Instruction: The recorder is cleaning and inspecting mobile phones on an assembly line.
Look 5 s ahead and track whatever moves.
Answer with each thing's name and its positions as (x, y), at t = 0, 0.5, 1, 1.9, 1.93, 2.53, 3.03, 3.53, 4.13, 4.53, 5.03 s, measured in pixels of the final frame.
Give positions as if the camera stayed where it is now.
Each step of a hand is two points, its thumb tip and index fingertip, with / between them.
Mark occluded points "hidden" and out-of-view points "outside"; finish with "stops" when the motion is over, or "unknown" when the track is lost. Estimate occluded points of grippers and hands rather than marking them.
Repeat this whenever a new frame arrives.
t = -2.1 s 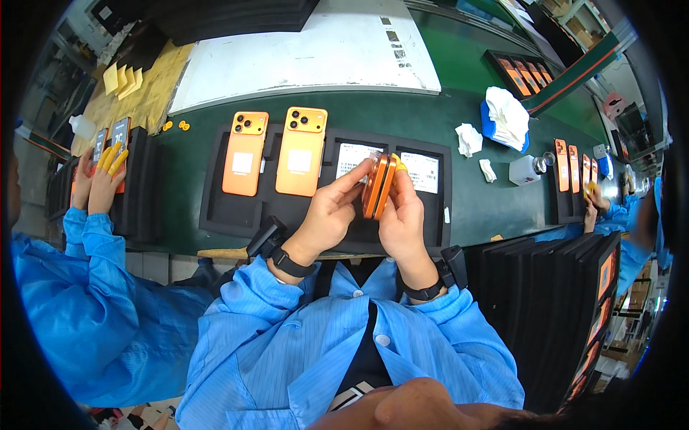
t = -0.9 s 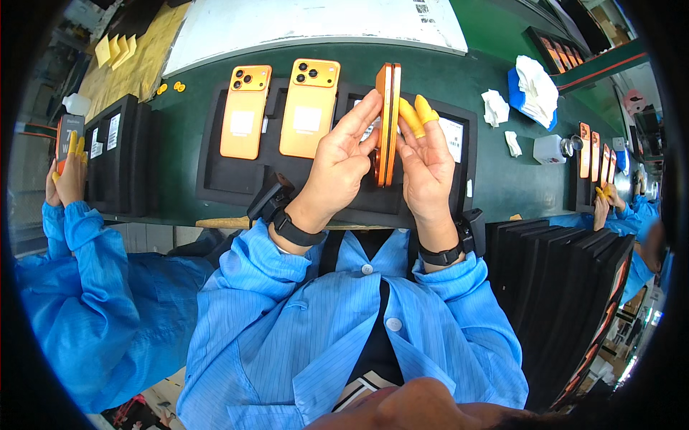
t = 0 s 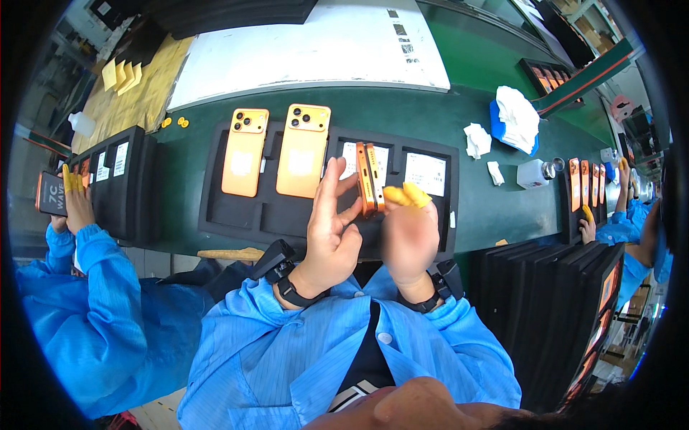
orange phone: (365, 178) (375, 189) (376, 187) (376, 217) (376, 220) (368, 228) (388, 181) (413, 145) (424, 149) (413, 148) (384, 143)
orange phone: (376, 177) (385, 186) (386, 185) (388, 219) (387, 222) (375, 234) (412, 183) (433, 147) (445, 144) (439, 139) (429, 145)
left hand: (350, 227)/(332, 159) (352, 218)/(359, 157) (352, 207)/(361, 154) (351, 228)/(366, 176) (351, 228)/(365, 177) (365, 217)/(372, 191) (409, 224)/(406, 169) (426, 175)/(417, 127) (427, 192)/(417, 126) (427, 183)/(400, 117) (388, 169)/(372, 116)
right hand: (393, 221)/(406, 182) (397, 211)/(386, 172) (391, 205)/(386, 168) (395, 222)/(389, 188) (395, 224)/(389, 189) (391, 220)/(390, 199) (424, 184)/(421, 179) (441, 146)/(443, 140) (442, 145)/(442, 128) (440, 145)/(444, 127) (409, 161)/(424, 143)

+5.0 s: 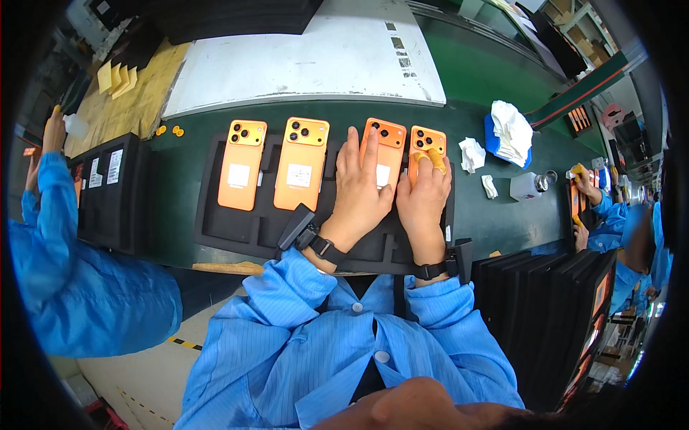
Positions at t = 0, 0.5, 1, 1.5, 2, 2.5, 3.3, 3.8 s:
orange phone: (241, 166) (241, 166) (241, 166) (243, 158) (242, 162) (251, 165) (293, 189) (291, 190)
orange phone: (300, 164) (300, 164) (300, 164) (300, 164) (293, 159) (304, 159) (307, 184) (307, 185)
orange phone: (382, 159) (373, 165) (364, 177) stops
left hand: (384, 184)/(370, 131) (373, 197)/(363, 153) (272, 183)/(253, 158) (269, 189)/(235, 157) (265, 190)/(233, 154) (264, 192)/(252, 158) (294, 205)/(301, 173) (299, 210)/(300, 174)
right hand: (405, 176)/(419, 158) (383, 200)/(389, 170) (407, 207)/(397, 172) (316, 189)/(330, 155) (287, 190)/(301, 150) (306, 175)/(318, 142) (322, 188)/(311, 166) (322, 191)/(310, 167)

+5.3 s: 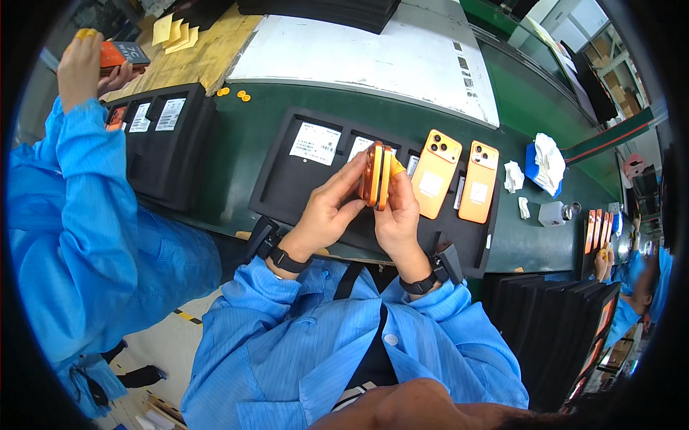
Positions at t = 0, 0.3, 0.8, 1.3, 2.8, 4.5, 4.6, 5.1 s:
orange phone: (372, 174) (373, 179) (369, 173) (362, 174) (376, 140) (379, 170) (379, 171) (383, 161)
orange phone: (384, 177) (386, 180) (377, 175) (369, 178) (384, 143) (389, 170) (389, 173) (393, 162)
left hand: (361, 203)/(363, 156) (359, 208)/(366, 160) (353, 194)/(365, 155) (353, 187)/(361, 150) (371, 146)/(379, 113) (358, 207)/(370, 157) (357, 207)/(369, 158) (360, 198)/(371, 147)
right hand: (378, 193)/(384, 154) (382, 197)/(379, 167) (385, 201)/(377, 162) (373, 194)/(372, 167) (384, 154)/(384, 130) (393, 191)/(390, 167) (393, 192)/(391, 167) (395, 188)/(395, 156)

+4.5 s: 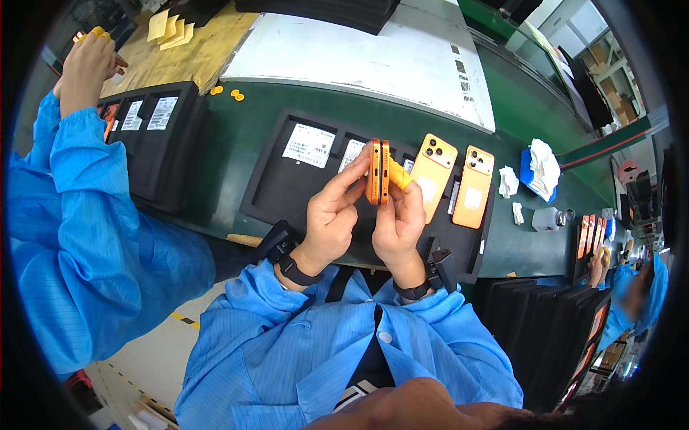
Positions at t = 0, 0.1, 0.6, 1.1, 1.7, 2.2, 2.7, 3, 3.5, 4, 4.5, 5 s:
orange phone: (375, 172) (374, 174) (379, 164) (366, 173) (369, 182) (364, 177) (365, 166) (361, 166) (319, 128) (307, 134) (307, 139) (303, 142)
orange phone: (384, 172) (384, 175) (389, 164) (375, 175) (377, 184) (372, 180) (374, 170) (371, 169) (363, 157) (372, 156) (369, 159) (364, 164)
black foam tray: (371, 191) (371, 191) (371, 191) (371, 191) (371, 191) (371, 191) (371, 191) (371, 191) (371, 191) (371, 191) (371, 191) (374, 209)
left hand: (352, 208)/(366, 159) (351, 209)/(365, 160) (355, 200)/(367, 149) (345, 199)/(354, 154) (356, 190)/(359, 171) (361, 193)/(359, 161) (363, 200)/(360, 153) (362, 202)/(358, 151) (327, 164)/(313, 111) (319, 166)/(310, 127) (314, 182)/(307, 169) (307, 197)/(306, 194)
right hand: (388, 193)/(386, 169) (388, 194)/(386, 169) (390, 190)/(391, 158) (388, 208)/(390, 174) (372, 201)/(377, 177) (366, 204)/(374, 172) (367, 200)/(375, 163) (365, 199)/(372, 163) (353, 188)/(372, 157) (347, 183)/(379, 157) (463, 219)/(480, 207) (480, 245)/(487, 239)

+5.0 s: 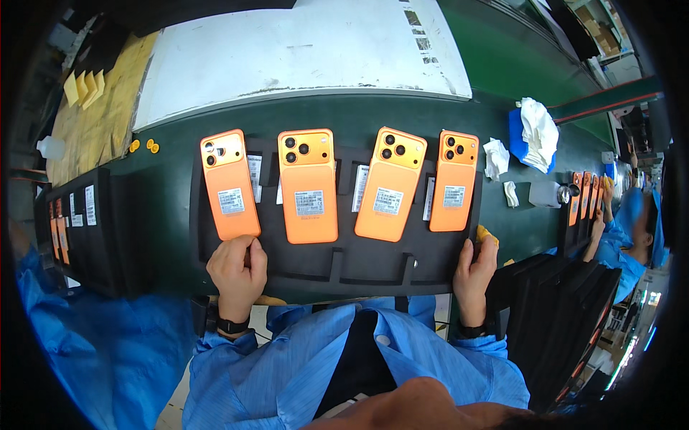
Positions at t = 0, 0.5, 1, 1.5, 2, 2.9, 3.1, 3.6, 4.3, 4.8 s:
orange phone: (229, 185) (229, 185) (233, 187) (235, 185) (231, 186) (207, 221) (209, 221) (208, 219) (203, 213) (209, 171)
orange phone: (308, 186) (311, 189) (321, 188) (325, 187) (316, 184) (305, 206) (306, 209) (299, 207) (287, 196) (285, 139)
orange phone: (391, 185) (394, 187) (401, 188) (406, 189) (396, 184) (393, 194) (395, 195) (389, 191) (375, 208) (367, 143)
orange phone: (454, 182) (453, 181) (453, 182) (455, 184) (449, 185) (446, 198) (455, 200) (468, 197) (459, 172) (425, 94)
black foam tray: (340, 219) (346, 222) (353, 216) (354, 215) (345, 212) (336, 233) (336, 235) (340, 232) (335, 205) (326, 151)
left hand: (254, 243)/(252, 241) (256, 248)/(254, 244) (263, 249)/(260, 245) (269, 248)/(262, 243) (206, 212)/(193, 200) (182, 251)/(169, 238) (183, 252)/(168, 238) (178, 248)/(168, 235) (183, 228)/(174, 218) (196, 195)/(180, 185)
right hand: (469, 242)/(478, 233) (472, 246)/(479, 236) (477, 244)/(487, 232) (482, 244)/(491, 233) (472, 233)/(484, 223) (470, 234)/(478, 229) (469, 237)/(478, 229) (465, 236)/(477, 228) (472, 198)/(484, 186) (457, 125)/(460, 111)

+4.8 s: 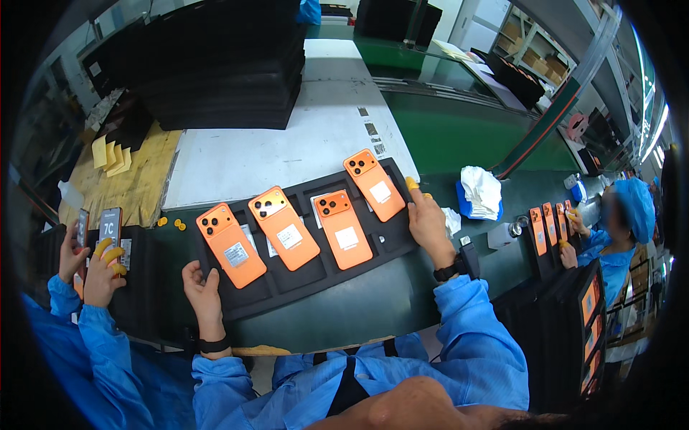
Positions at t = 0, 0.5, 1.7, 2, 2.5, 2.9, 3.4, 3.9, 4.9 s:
orange phone: (230, 246) (232, 248) (232, 248) (232, 248) (243, 257) (242, 262) (242, 262) (242, 262) (241, 271)
orange phone: (375, 186) (376, 195) (374, 199) (374, 199) (374, 199) (374, 199) (384, 199) stops
left hand: (213, 270)/(200, 261) (217, 271)/(201, 257) (222, 261)/(209, 251) (224, 260)/(212, 248) (221, 261)/(214, 250) (215, 262)/(209, 251) (212, 261)/(208, 252) (212, 261)/(207, 251) (218, 274)/(216, 263)
right hand: (410, 205)/(411, 194) (385, 229)/(400, 211) (326, 258)/(342, 230) (329, 262)/(342, 238) (247, 315)/(250, 278) (322, 241)/(337, 215) (379, 228)/(395, 211) (378, 215)/(398, 192) (407, 217)/(427, 201)

